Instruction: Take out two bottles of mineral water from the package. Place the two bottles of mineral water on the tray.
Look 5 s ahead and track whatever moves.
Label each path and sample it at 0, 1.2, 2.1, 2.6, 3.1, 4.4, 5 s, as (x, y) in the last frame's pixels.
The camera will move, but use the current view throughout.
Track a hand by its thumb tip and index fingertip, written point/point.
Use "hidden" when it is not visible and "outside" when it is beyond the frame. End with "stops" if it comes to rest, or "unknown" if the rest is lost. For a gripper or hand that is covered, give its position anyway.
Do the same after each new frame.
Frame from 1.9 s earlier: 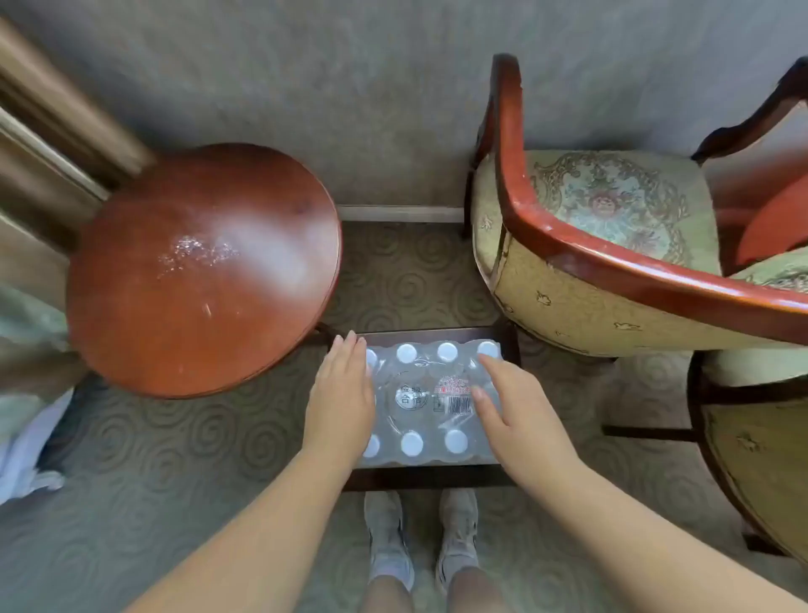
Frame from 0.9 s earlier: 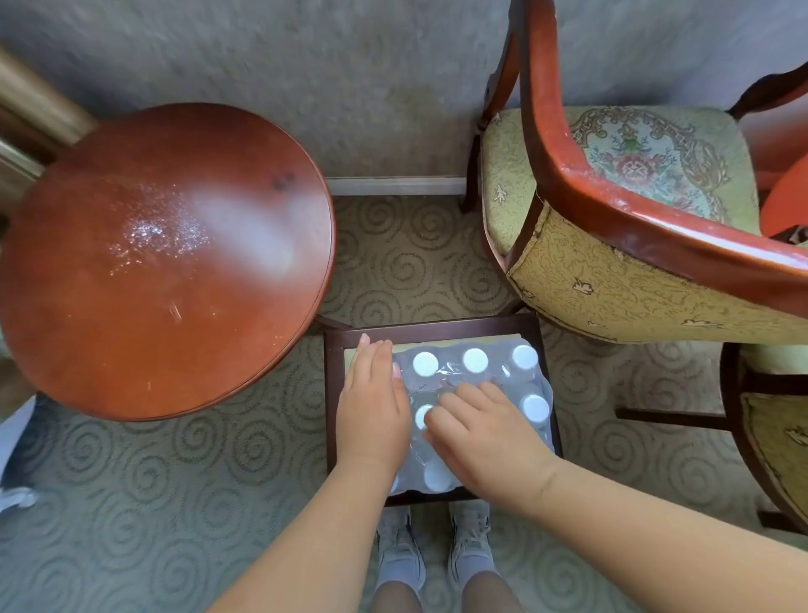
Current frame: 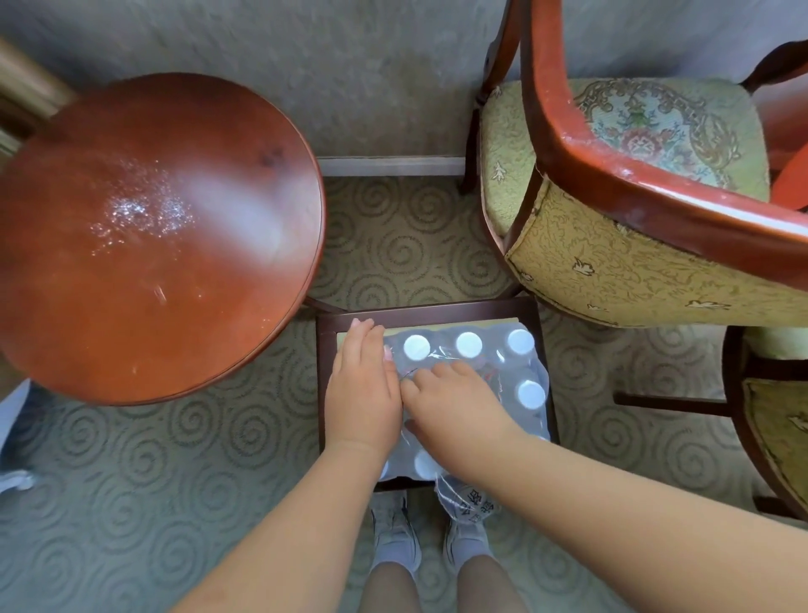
clear water bottle with white cap and red label: hidden (451, 396) (531, 377) (581, 366) (579, 336) hidden hidden
left hand: (380, 353)/(377, 334) (395, 350)/(317, 258) (478, 333)/(432, 279) (481, 334)/(434, 285) (490, 329)/(432, 275) unknown
right hand: (414, 418)/(414, 397) (431, 260)/(450, 256) (456, 406)/(464, 397) (606, 397)/(613, 330) (596, 330)/(601, 306) unknown

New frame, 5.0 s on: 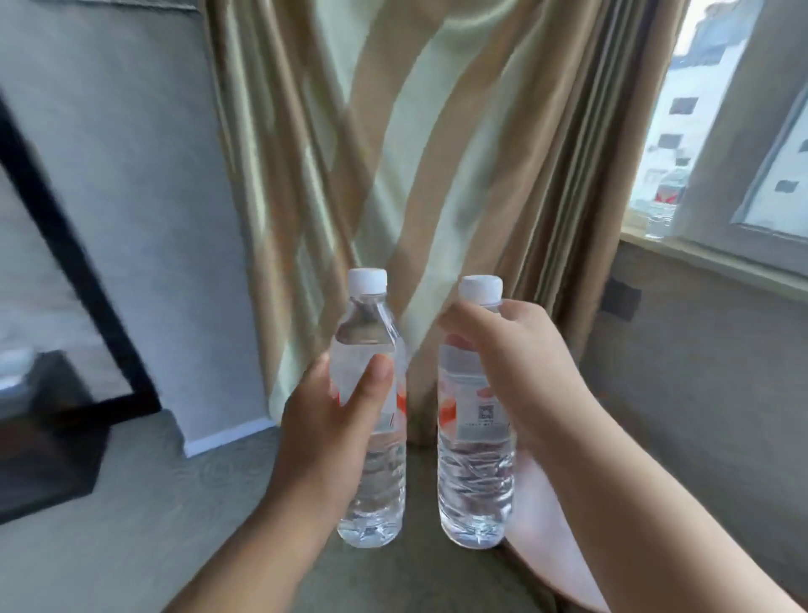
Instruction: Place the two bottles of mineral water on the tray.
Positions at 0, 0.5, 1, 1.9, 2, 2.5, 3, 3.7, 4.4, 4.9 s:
clear water bottle with white cap and red label: (370, 411) outside outside outside outside outside outside outside outside outside
clear water bottle with white cap and red label: (477, 417) outside outside outside outside outside outside outside outside outside
left hand: (380, 358)/(387, 357) outside outside outside outside outside outside outside outside outside
right hand: (448, 320)/(456, 338) outside outside outside outside outside outside outside outside outside

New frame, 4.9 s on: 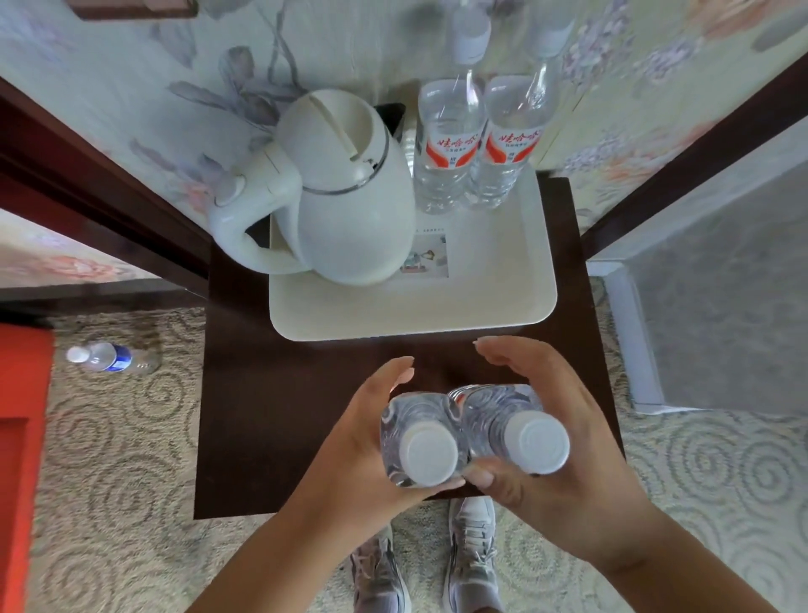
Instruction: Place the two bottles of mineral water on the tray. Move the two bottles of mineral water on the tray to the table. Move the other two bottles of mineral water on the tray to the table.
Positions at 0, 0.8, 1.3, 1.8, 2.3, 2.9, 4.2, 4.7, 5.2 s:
clear water bottle with white cap and red label: (422, 437) hidden hidden (419, 436) (419, 436) (419, 436) (468, 401) (476, 152) (458, 151)
clear water bottle with white cap and red label: (502, 426) hidden hidden (501, 428) (501, 428) (501, 428) (521, 381) (550, 133) (514, 137)
clear water bottle with white cap and red label: (449, 137) (449, 137) (474, 139) (215, 191) (125, 481) (100, 482) (118, 496) hidden hidden
clear water bottle with white cap and red label: (513, 131) (513, 131) (508, 135) (475, 118) (228, 450) (219, 458) (272, 405) stops
left hand: (457, 497)/(408, 366) outside (501, 68)/(487, 37) unknown
right hand: (455, 463)/(480, 350) (559, 19)/outside (537, 48)/(541, 28) unknown

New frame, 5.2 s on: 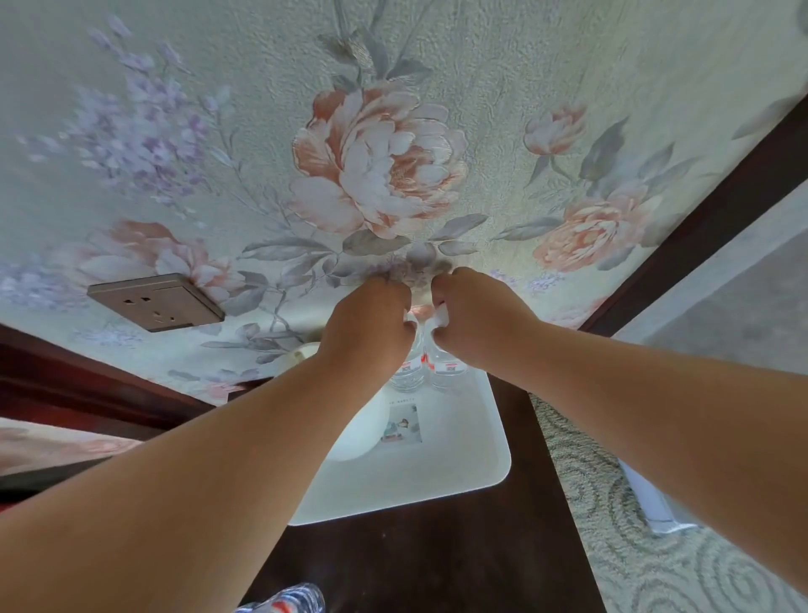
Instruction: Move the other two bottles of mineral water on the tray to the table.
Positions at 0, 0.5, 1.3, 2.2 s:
left hand: (408, 312)/(406, 300) (414, 317)/(398, 303) (411, 324)/(423, 299) (411, 318)/(400, 285)
right hand: (442, 323)/(439, 305) (446, 310)/(448, 292) (454, 300)/(462, 299) (440, 303)/(448, 290)

